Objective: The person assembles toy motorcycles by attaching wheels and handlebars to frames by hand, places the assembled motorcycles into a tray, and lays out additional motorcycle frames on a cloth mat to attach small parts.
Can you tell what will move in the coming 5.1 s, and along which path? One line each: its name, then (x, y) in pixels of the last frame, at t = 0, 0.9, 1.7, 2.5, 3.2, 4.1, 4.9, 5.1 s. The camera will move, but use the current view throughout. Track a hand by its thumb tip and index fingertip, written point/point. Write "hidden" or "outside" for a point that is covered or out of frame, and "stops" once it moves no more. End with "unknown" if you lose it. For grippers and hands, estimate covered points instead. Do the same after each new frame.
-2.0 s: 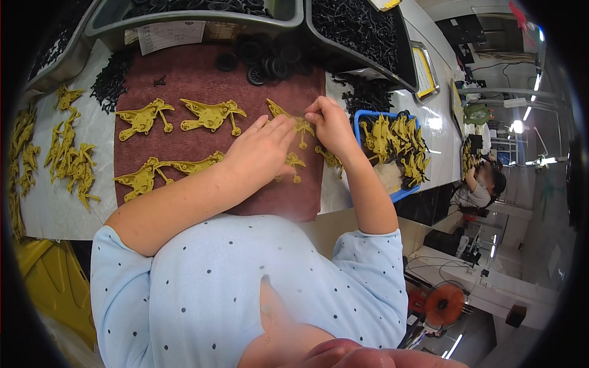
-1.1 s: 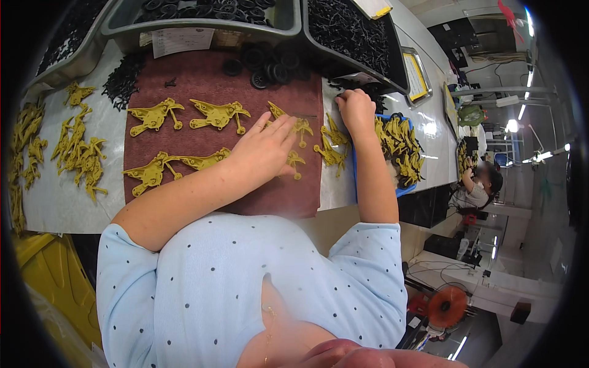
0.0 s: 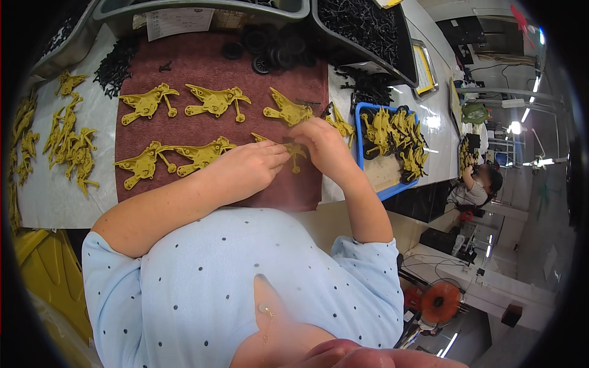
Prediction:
small black toy handlebar: hidden (325, 107) (233, 83) (230, 87) (235, 85) stops
small black toy handlebar: hidden hidden hidden hidden (367, 82) (234, 127) (225, 133) (223, 135)
left hand: (270, 172)/(280, 160) (268, 175)/(278, 163) (234, 148)/(228, 113) (233, 144)/(227, 110) (232, 141)/(229, 111) (200, 179)/(206, 157) (205, 176)/(215, 157) (205, 176)/(217, 157)
right hand: (299, 141)/(293, 134) (333, 114)/(327, 105) (246, 86)/(242, 78) (246, 88)/(240, 84) (372, 84)/(369, 78) (248, 121)/(235, 113) (241, 133)/(230, 124) (239, 132)/(231, 127)

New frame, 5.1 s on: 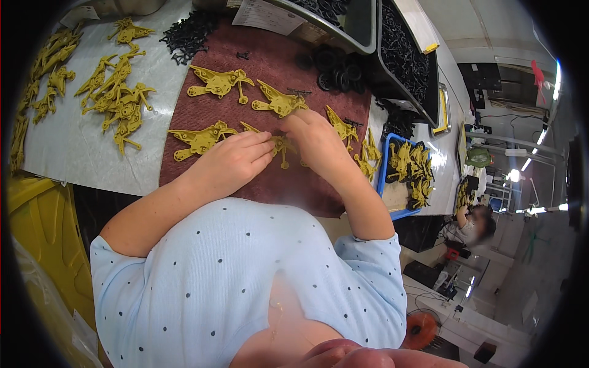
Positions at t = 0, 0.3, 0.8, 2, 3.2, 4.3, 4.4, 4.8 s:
small black toy handlebar: hidden hidden hidden (297, 77) (257, 55) (235, 72) stops
left hand: (256, 167)/(271, 152) (258, 167)/(273, 150) (260, 167)/(272, 152) (215, 110)/(222, 89) (218, 101)/(228, 85) (218, 101)/(224, 91) stops
right hand: (294, 135)/(288, 128) (290, 134)/(288, 130) (289, 133)/(287, 129) (303, 77)/(306, 69) (265, 61)/(267, 55) (244, 75)/(244, 71) stops

